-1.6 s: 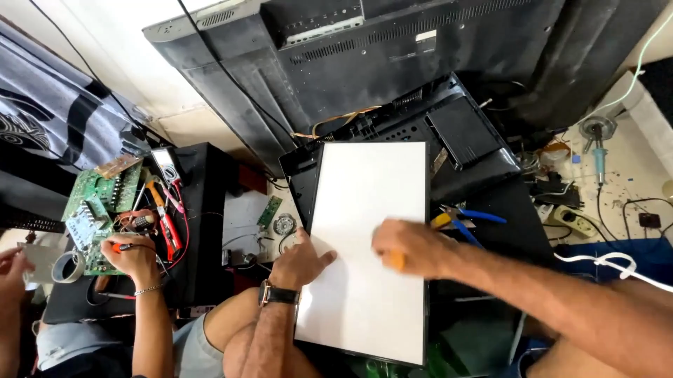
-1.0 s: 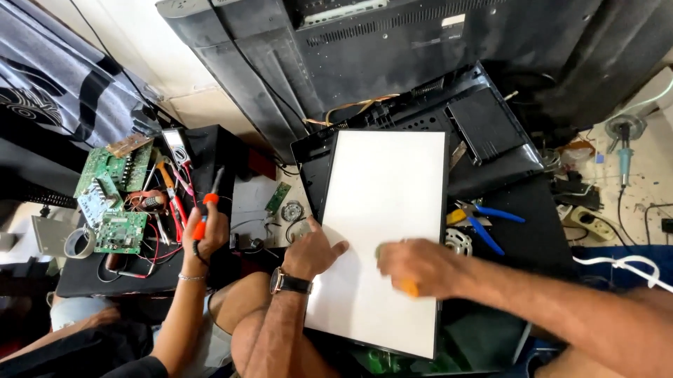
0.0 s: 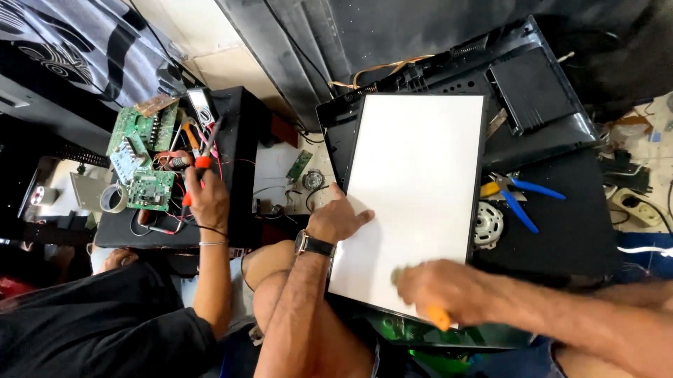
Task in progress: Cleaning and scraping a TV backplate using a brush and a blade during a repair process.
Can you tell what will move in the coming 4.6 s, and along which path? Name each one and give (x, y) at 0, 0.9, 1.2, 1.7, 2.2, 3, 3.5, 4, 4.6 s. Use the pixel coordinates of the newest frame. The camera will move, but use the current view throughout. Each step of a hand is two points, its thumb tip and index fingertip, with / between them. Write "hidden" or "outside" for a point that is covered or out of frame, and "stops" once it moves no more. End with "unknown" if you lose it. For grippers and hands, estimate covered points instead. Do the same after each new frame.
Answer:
orange-handled brush: (423, 300) (416, 318) (438, 157) (415, 197) (383, 165) (367, 135) (379, 140) (385, 155) (363, 274)
left hand: (373, 215)/(332, 187) (202, 213)/(178, 204) (353, 209)/(317, 183) (375, 215)/(333, 186) (370, 211)/(331, 184) (369, 212)/(329, 184) (369, 212)/(329, 185) (337, 206)/(340, 203) (337, 202)/(343, 211)
right hand: (413, 321)/(415, 315) (397, 308)/(410, 313) (415, 173)/(413, 165) (404, 200)/(392, 192) (378, 163)/(375, 163) (361, 138)/(359, 142) (366, 157)/(364, 160) (371, 162)/(364, 155) (347, 273)/(341, 267)

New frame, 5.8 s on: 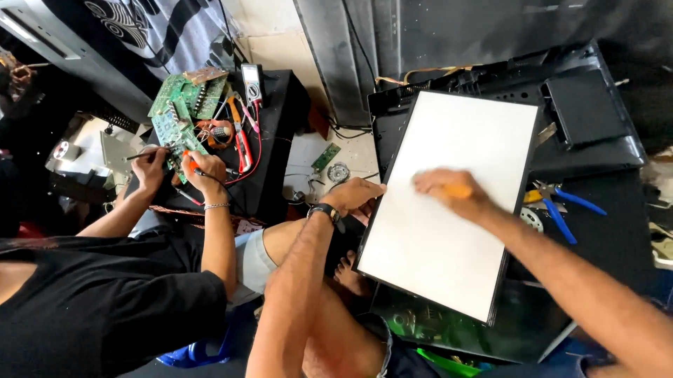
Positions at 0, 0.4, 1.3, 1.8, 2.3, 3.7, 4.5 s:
orange-handled brush: (446, 188) (488, 219) (512, 226) (516, 194) (506, 196) (426, 104) (433, 102)
left hand: (389, 187)/(386, 200) (390, 186)/(387, 199) (395, 183)/(382, 198) (391, 182)/(377, 193) (438, 196)/(437, 169) (429, 108)/(439, 97) (427, 106)/(439, 106)
right hand: (423, 199)/(418, 201) (472, 223)/(464, 220) (489, 234)/(499, 245) (497, 194)/(509, 197) (473, 202)/(481, 201) (450, 277)/(457, 218) (446, 276)/(453, 218)

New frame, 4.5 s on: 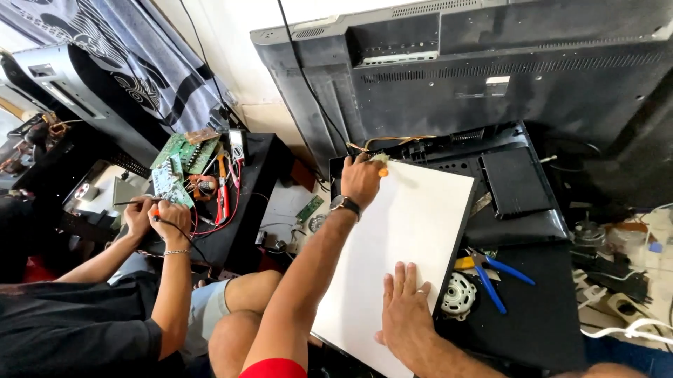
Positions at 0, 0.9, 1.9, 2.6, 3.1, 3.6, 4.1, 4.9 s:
orange-handled brush: (381, 166) (460, 237) (441, 259) (444, 255) (462, 193) (357, 208) (349, 234) outside
left hand: (375, 169)/(387, 169) (457, 233)/(465, 224) (437, 256)/(450, 251) (448, 254)/(447, 250) (453, 187)/(462, 184) (357, 207)/(357, 206) (346, 229)/(345, 220) (311, 369)/outside
right hand: (377, 332)/(387, 274) (371, 329)/(384, 279) (369, 331)/(391, 294) (367, 329)/(393, 296) (370, 330)/(383, 271) stops

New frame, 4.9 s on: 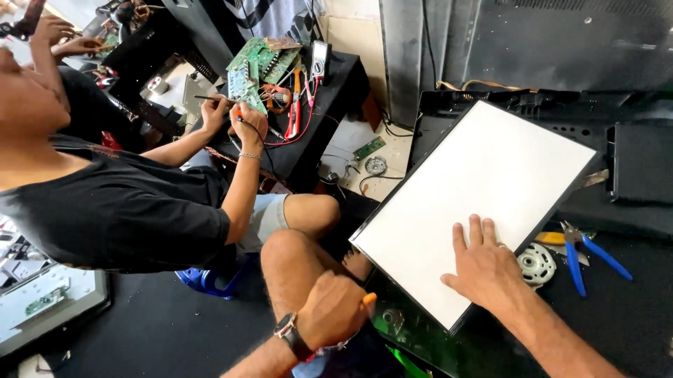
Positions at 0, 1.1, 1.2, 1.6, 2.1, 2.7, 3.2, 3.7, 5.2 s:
white rectangular TV backlight panel: (473, 208) (476, 211) (474, 210) (461, 221) (448, 208) (559, 186) (555, 192) (496, 235) (562, 172)
orange-handled brush: (364, 302) (631, 188) (632, 191) (610, 219) (569, 242) (495, 248) (510, 252) hidden (616, 243)
left hand: (369, 295)/(353, 305) (383, 263)/(383, 270) (388, 258)/(385, 267) (396, 253)/(397, 244) (403, 264)/(395, 249) (458, 292)/(521, 231) (431, 274)/(500, 224) (390, 281)/(436, 257) (408, 171)/(408, 175)
right hand: (442, 277)/(458, 222) (602, 178)/(598, 206) (604, 179)/(598, 210) (574, 200)/(590, 220) (543, 208)/(524, 230) (526, 181)/(488, 200) (601, 175)/(546, 173) outside/(642, 196) (652, 211)/(671, 203)

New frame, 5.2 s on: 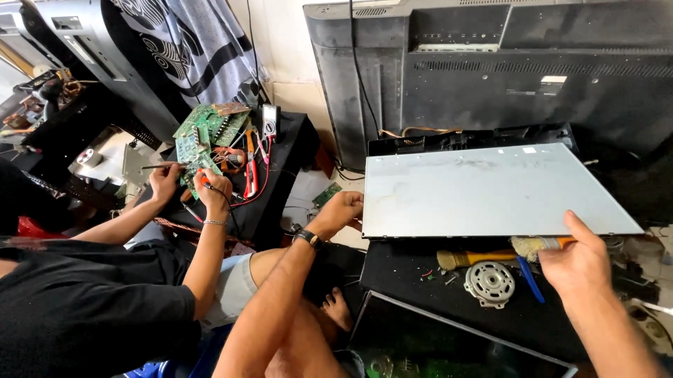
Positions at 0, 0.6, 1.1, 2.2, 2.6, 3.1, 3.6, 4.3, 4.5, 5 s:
white rectangular TV backlight panel: (492, 192) (472, 186) (467, 186) (466, 184) (479, 184) (476, 185) (471, 190) (473, 187) (474, 183) (477, 187)
orange-handled brush: (547, 245) (540, 255) (536, 243) (530, 194) (482, 226) (477, 193) (481, 188) (518, 161) (415, 210) (427, 164)
left hand: (366, 210)/(367, 213) (366, 190)/(363, 196) (371, 195)/(364, 196) (384, 200)/(370, 196) (400, 207)/(376, 199) (394, 206)/(374, 196) (390, 204)/(368, 202) (390, 206)/(368, 203) (389, 205)/(367, 202) (385, 216)/(366, 203)
right hand: (564, 214)/(575, 205) (557, 232)/(535, 237) (555, 219)/(521, 233) (523, 201)/(521, 192) (483, 233)/(480, 236) (475, 202)/(468, 196) (482, 194)/(477, 181) (504, 171)/(506, 153) (417, 216)/(411, 197) (419, 174)/(420, 158)

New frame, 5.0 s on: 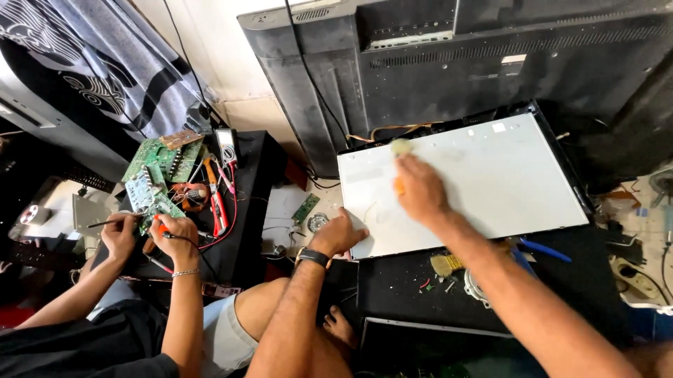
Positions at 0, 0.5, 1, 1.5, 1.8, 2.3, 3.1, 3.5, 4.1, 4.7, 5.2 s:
orange-handled brush: (401, 170) (353, 187) (369, 203) (462, 142) (447, 174) (514, 170) (448, 248) (337, 180) (415, 246) (374, 215) (375, 217)
blue-handled cutting pliers: (532, 250) (532, 250) (532, 250) (532, 250) (532, 250) (532, 250) (532, 250) (532, 250) (533, 251) (523, 249) (543, 279)
left hand: (368, 235)/(345, 223) (366, 230)/(347, 219) (366, 228)/(346, 220) (366, 228)/(347, 220) (364, 227)/(345, 220) (363, 230)/(343, 221) (447, 279)/(419, 265) (362, 191)/(349, 208) (436, 259)/(418, 255) (396, 229)/(381, 227) (396, 230)/(378, 234)
right hand: (394, 182)/(392, 166) (361, 195)/(347, 180) (382, 201)/(367, 189) (455, 163)/(448, 145) (453, 188)/(442, 174) (509, 185)/(504, 168) (445, 244)/(430, 253) (507, 224)/(508, 225) (534, 260)/(555, 258) (525, 270)/(556, 266) (570, 291)/(566, 272)

